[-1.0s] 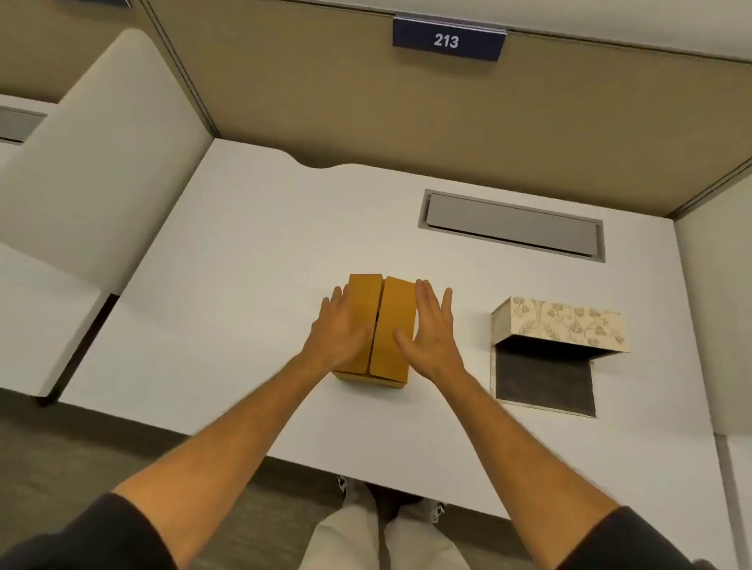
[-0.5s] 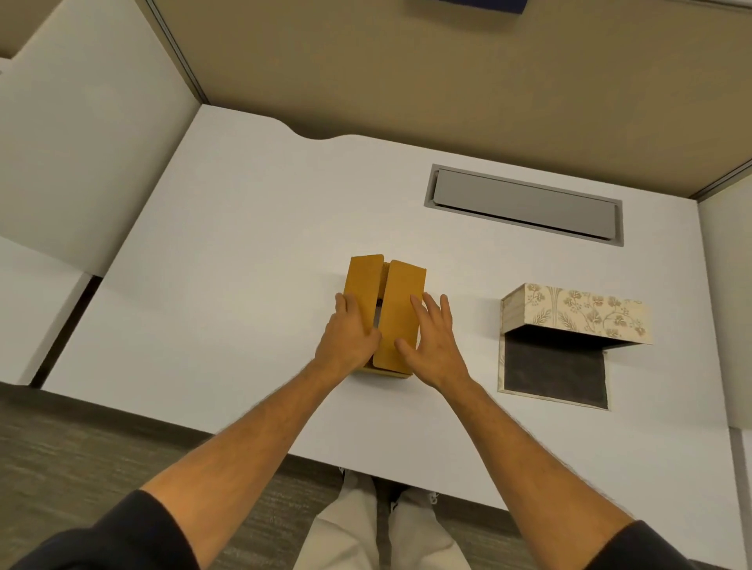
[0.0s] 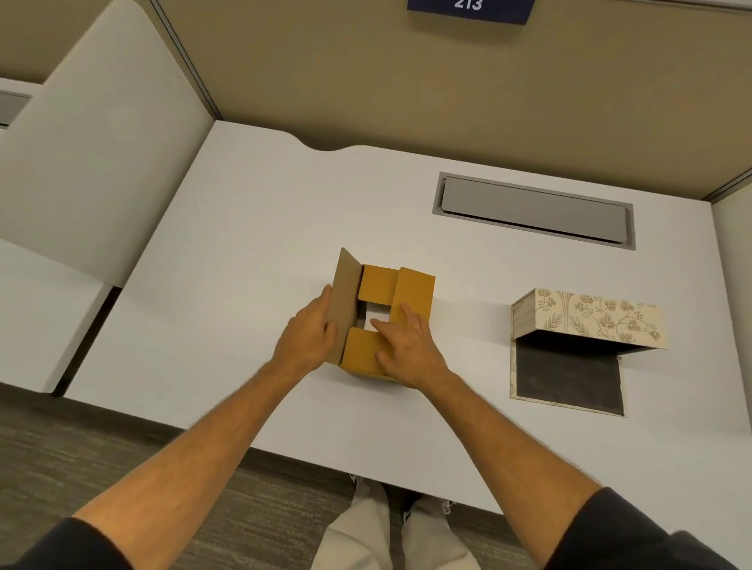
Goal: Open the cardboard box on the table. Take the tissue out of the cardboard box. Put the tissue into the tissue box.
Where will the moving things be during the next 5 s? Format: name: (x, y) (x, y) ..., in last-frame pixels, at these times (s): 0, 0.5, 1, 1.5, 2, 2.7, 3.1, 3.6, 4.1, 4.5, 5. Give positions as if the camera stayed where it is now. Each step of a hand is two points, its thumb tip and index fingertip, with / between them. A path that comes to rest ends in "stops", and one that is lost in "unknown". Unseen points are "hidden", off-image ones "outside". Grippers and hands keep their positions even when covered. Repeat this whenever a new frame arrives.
yellow cardboard box: (383, 320) (397, 324) (407, 323) (405, 323) (406, 318) (399, 320) stops
stack of white tissues: (377, 317) (377, 317) (377, 317) (377, 317) (377, 317) (402, 306) (397, 303) (378, 292) (601, 302) outside outside
left hand: (331, 316)/(330, 286) (320, 334)/(318, 289) (358, 356)/(381, 318) (379, 386)/(376, 385) (385, 361)/(394, 355) (417, 340)/(381, 324) (411, 335)/(377, 316) (404, 320)/(395, 299) (486, 295)/(475, 264) (596, 345)/(576, 319) (602, 323)/(567, 306)
right hand: (380, 348)/(375, 320) (462, 332)/(460, 326) (431, 324)/(420, 269) (443, 251)/(447, 249) (449, 248)/(457, 257) (392, 324)/(417, 328) (388, 323)/(403, 321) (385, 300)/(403, 296) (500, 235)/(517, 232) (668, 275)/(652, 267) (687, 341)/(679, 314)

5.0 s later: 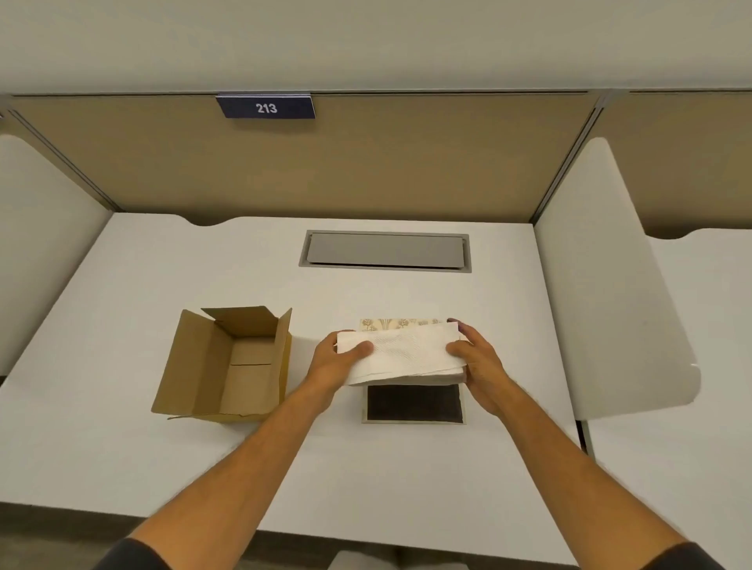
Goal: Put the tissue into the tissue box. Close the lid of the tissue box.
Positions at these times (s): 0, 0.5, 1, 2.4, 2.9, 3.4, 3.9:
stack of white tissues: (402, 354) (406, 381) (409, 363) (397, 343) (382, 326) (382, 326) hidden
floral tissue box: (412, 390) (412, 390) (412, 390) (412, 390) (411, 339) (413, 364) (413, 372)
left hand: (371, 342)/(355, 331) (380, 381)/(362, 374) (385, 389)/(373, 375) (383, 378)/(354, 355) (361, 339)/(362, 332) (361, 391)/(359, 387) (358, 397)/(371, 399)
right hand: (446, 346)/(447, 324) (449, 395)/(462, 382) (451, 384)/(461, 380) (452, 392)/(474, 360) (466, 347)/(468, 337) (468, 397)/(466, 387) (471, 408)/(463, 389)

